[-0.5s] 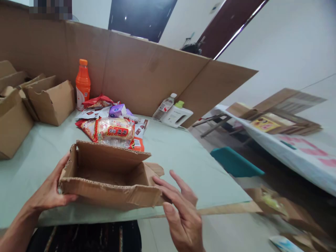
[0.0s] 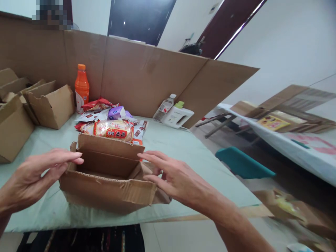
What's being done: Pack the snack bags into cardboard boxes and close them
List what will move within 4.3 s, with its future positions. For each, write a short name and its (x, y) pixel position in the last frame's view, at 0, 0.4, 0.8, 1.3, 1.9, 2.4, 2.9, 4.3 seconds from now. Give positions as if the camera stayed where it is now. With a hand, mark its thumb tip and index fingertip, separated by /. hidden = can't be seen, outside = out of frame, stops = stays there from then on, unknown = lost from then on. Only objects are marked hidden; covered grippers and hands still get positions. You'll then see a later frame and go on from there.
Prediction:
taped brown cardboard box: (109, 174) (103, 175) (104, 187) (100, 184) (104, 184) (104, 185) (105, 184) (100, 192)
clear and red rice cracker bag: (113, 131) (113, 131) (113, 131) (113, 131) (113, 131) (113, 131) (109, 132) (92, 173)
right hand: (149, 172)/(134, 159) (139, 189)/(130, 155) (134, 207)/(127, 155) (134, 195)/(125, 155) (128, 149)/(119, 134) (120, 144)/(115, 139) (111, 136)/(110, 127) (110, 179)/(112, 171)

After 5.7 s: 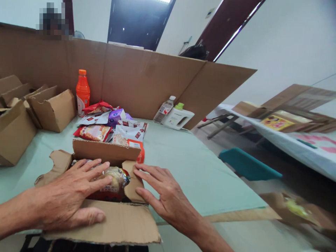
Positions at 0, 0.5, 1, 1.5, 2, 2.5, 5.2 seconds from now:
taped brown cardboard box: (102, 190) (101, 190) (104, 188) (105, 190) (107, 178) (110, 181) (198, 137)
left hand: (102, 217)/(115, 181) (63, 185)/(73, 162) (65, 203)/(78, 176) (64, 227)/(75, 189) (74, 188)/(94, 171) (74, 190)/(92, 169) (55, 112)/(51, 104)
right hand: (138, 185)/(132, 173) (137, 184)/(127, 175) (136, 183)/(126, 177) (131, 179)/(126, 163) (139, 191)/(128, 173) (135, 217)/(126, 176) (142, 193)/(138, 181)

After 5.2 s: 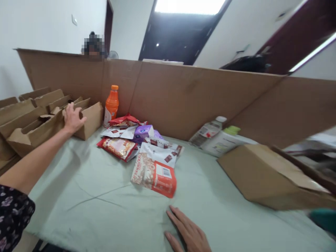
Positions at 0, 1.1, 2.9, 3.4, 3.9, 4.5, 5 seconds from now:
brown cardboard box: (86, 119) (86, 119) (136, 205) (145, 215) (145, 215) (130, 207) (136, 203)
orange and white Three Squirrels pouch: (154, 175) (154, 175) (154, 175) (154, 169) (183, 217) (209, 215) (214, 228)
left hand: (85, 119)/(84, 111) (83, 116)/(77, 110) (78, 200)/(93, 172) (68, 157)/(97, 157) (75, 160)/(99, 163) (81, 171)/(95, 160) (89, 205)/(104, 166)
right hand: (169, 232)/(164, 213) (168, 229)/(163, 211) (188, 247)/(179, 227) (172, 187)/(169, 186) unknown

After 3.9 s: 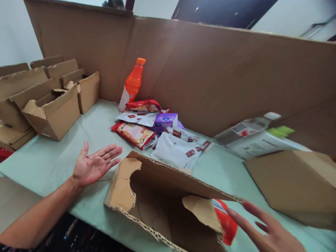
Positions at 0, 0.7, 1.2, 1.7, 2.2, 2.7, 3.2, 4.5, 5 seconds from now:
brown cardboard box: (165, 206) (147, 194) (158, 193) (161, 205) (161, 205) (161, 205) (169, 214) hidden hidden
orange and white Three Squirrels pouch: (223, 220) (256, 223) (263, 239) hidden hidden hidden (148, 191) (160, 223) (160, 223)
white Super Meal pouch: (176, 152) (176, 152) (176, 152) (176, 152) (176, 152) (176, 152) (176, 152) (186, 155) outside
left hand: (90, 139)/(117, 146) (97, 151)/(111, 142) (108, 188)/(121, 150) (152, 148)/(149, 104) unknown

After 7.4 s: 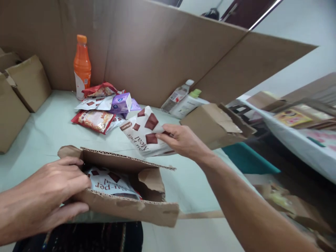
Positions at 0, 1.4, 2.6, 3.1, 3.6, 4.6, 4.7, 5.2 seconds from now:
brown cardboard box: (121, 185) (122, 187) (121, 188) (122, 189) (118, 194) (117, 185) (117, 185) (119, 189)
white Super Meal pouch: (145, 132) hidden (112, 185) stops
white Super Meal pouch: hidden (137, 143) (138, 141) (163, 142) (201, 185) (100, 171) (99, 170) (108, 173)
left hand: (83, 202)/(93, 194) (74, 201)/(81, 206) (64, 199)/(77, 203) (72, 200)/(77, 203) (74, 202)/(76, 206) (69, 198)/(77, 205) (69, 197)/(77, 203) (60, 200)/(73, 204)

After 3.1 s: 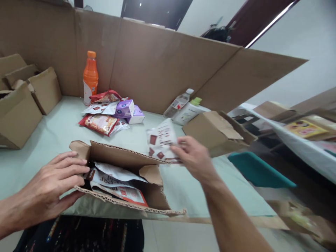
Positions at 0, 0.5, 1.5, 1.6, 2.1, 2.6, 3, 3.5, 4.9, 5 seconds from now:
brown cardboard box: (125, 179) (121, 183) (121, 175) (121, 175) (123, 179) (124, 174) (127, 174) (124, 176) (173, 179) (199, 180)
white Super Meal pouch: (164, 142) (188, 168) (105, 167) (104, 167) (112, 168) (115, 168) (115, 168) hidden hidden hidden
left hand: (81, 184)/(86, 188) (83, 187)/(85, 190) (79, 183)/(85, 190) (79, 183)/(85, 188) (71, 185)/(82, 188) (72, 192)/(74, 164) (84, 183)/(91, 166) (89, 171)/(99, 157) (95, 182)/(102, 162) (95, 184)/(104, 166)
right hand: (166, 147)/(172, 146) (197, 186)/(187, 181) (121, 174)/(104, 170) (119, 173)/(105, 171) (132, 179)/(125, 174) (151, 160)/(140, 160) (166, 159)/(160, 146) (150, 177)/(142, 172) (188, 198)/(172, 168) (213, 195)/(200, 169)

